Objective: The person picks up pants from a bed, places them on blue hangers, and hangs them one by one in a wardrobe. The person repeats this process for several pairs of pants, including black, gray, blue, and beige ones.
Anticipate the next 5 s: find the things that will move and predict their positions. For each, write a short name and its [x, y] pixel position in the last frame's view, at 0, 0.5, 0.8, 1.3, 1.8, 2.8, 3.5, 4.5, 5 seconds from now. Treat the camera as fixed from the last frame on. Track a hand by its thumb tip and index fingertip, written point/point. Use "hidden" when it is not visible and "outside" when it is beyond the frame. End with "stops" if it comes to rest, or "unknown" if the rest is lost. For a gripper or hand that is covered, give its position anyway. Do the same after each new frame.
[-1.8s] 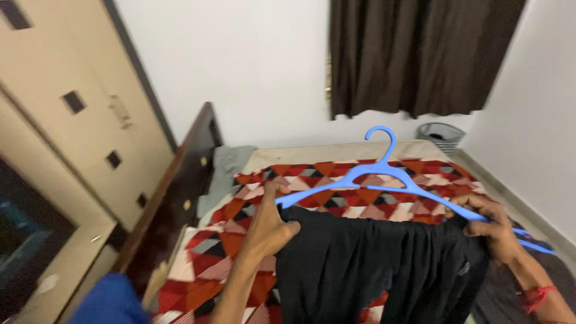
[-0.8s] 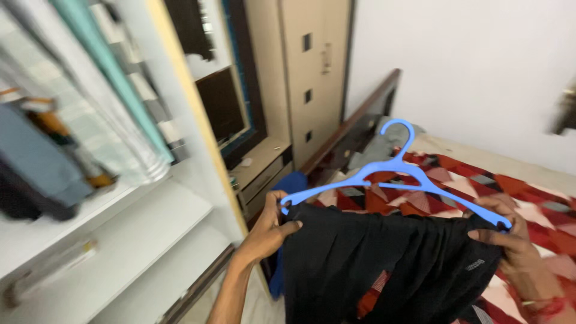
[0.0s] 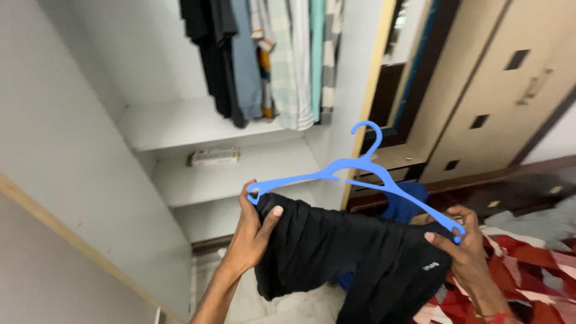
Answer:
black pants on blue hanger: [353, 238] [272, 225] [233, 206] [205, 151] [149, 117] [37, 13] outside outside outside
left hand: [278, 210]/[250, 182] [176, 185]/[159, 167] [125, 182]/[110, 167] [98, 147]/[80, 127] [42, 104]/[16, 82] outside outside outside outside
right hand: [430, 237]/[448, 212] [334, 197]/[347, 184] [285, 177]/[293, 169] [255, 122]/[263, 122] [182, 80]/[191, 81] outside outside outside outside

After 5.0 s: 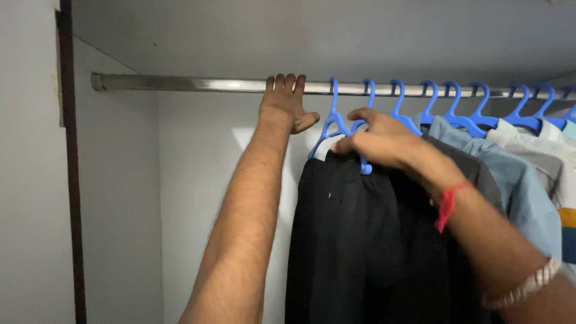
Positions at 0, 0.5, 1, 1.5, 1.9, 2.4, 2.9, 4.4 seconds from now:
black pants on blue hanger: [342, 229] [344, 232] [350, 232] [348, 238] [367, 260] [396, 281] stops
left hand: [316, 117]/[300, 75] [322, 124]/[308, 80] [333, 130]/[311, 78] [337, 138]/[315, 85] [346, 148]/[323, 101] [344, 150]/[344, 153] [356, 201]/[360, 205] unknown
right hand: [341, 151]/[355, 120] [333, 126]/[332, 133] [387, 152]/[398, 137] [349, 139]/[356, 122] [366, 147]/[373, 153] [456, 131]/[454, 149] [557, 187]/[545, 229] unknown

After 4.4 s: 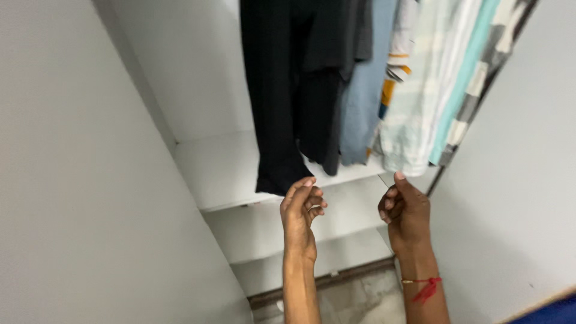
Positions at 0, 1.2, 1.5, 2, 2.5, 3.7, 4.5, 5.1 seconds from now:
left hand: [310, 184]/[317, 182] outside outside outside outside unknown
right hand: [400, 173]/[394, 196] outside outside outside unknown

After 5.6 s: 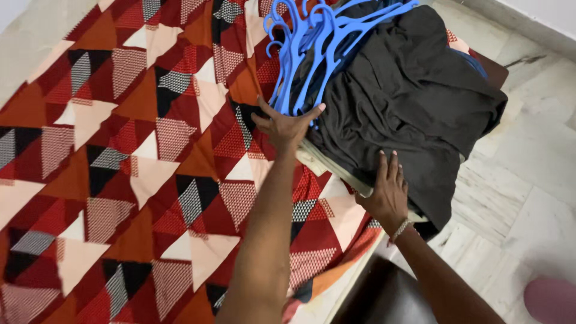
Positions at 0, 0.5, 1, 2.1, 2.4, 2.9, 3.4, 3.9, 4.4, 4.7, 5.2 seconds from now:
dark gray pants on blue hanger: [405, 99] [409, 104] [407, 102] [367, 176] [371, 168] [380, 162] [389, 181] [385, 201] [460, 112] [462, 89] [312, 143]
pile of blue and beige pants on hangers: [369, 95] [368, 100] [361, 98] [329, 159] [324, 166] stops
left hand: [320, 107]/[257, 98] [314, 111]/[279, 92] [314, 112]/[278, 112] [269, 224]/[246, 226] [307, 224]/[296, 237] [331, 215]/[311, 218] [339, 245]/[325, 233] outside/[343, 300] [416, 313]/[379, 277] outside unknown
right hand: [358, 197]/[385, 152] [369, 177]/[373, 154] [388, 190]/[389, 174] [330, 226]/[331, 212] [335, 219]/[340, 186] [353, 238]/[338, 198] [407, 167]/[411, 119] [450, 164]/[440, 151] unknown

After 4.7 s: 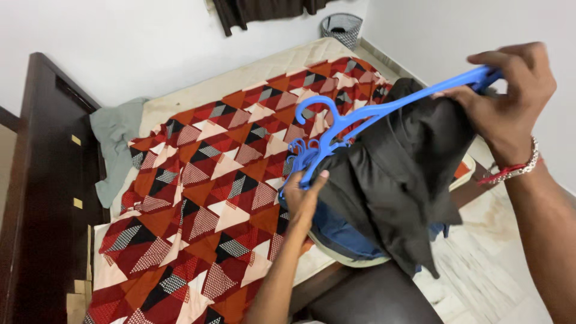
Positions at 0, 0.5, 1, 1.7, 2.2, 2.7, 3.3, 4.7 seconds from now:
dark gray pants on blue hanger: [396, 167] [337, 161] [330, 182] [331, 178] [296, 203] [213, 280] outside outside
left hand: [326, 173]/[318, 176] [271, 123]/[247, 92] [240, 181]/[231, 151] [248, 186]/[233, 170] [188, 226]/[165, 218] outside outside unknown
right hand: [451, 90]/[480, 72] [391, 132]/[399, 108] [415, 144]/[410, 121] [410, 113]/[415, 98] [362, 139]/[365, 126] [269, 181]/[269, 162] outside/[88, 305] outside

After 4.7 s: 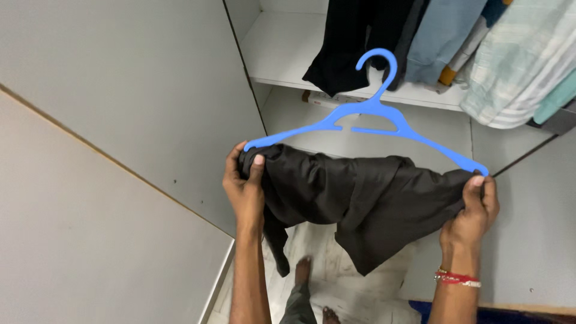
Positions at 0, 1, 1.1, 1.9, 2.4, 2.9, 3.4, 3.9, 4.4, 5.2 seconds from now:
dark gray pants on blue hanger: [360, 189] [326, 23] [325, 7] outside outside outside outside outside outside outside
left hand: [261, 155]/[248, 143] outside outside outside outside outside outside outside outside outside
right hand: [477, 176]/[471, 172] outside outside outside outside outside outside outside outside outside

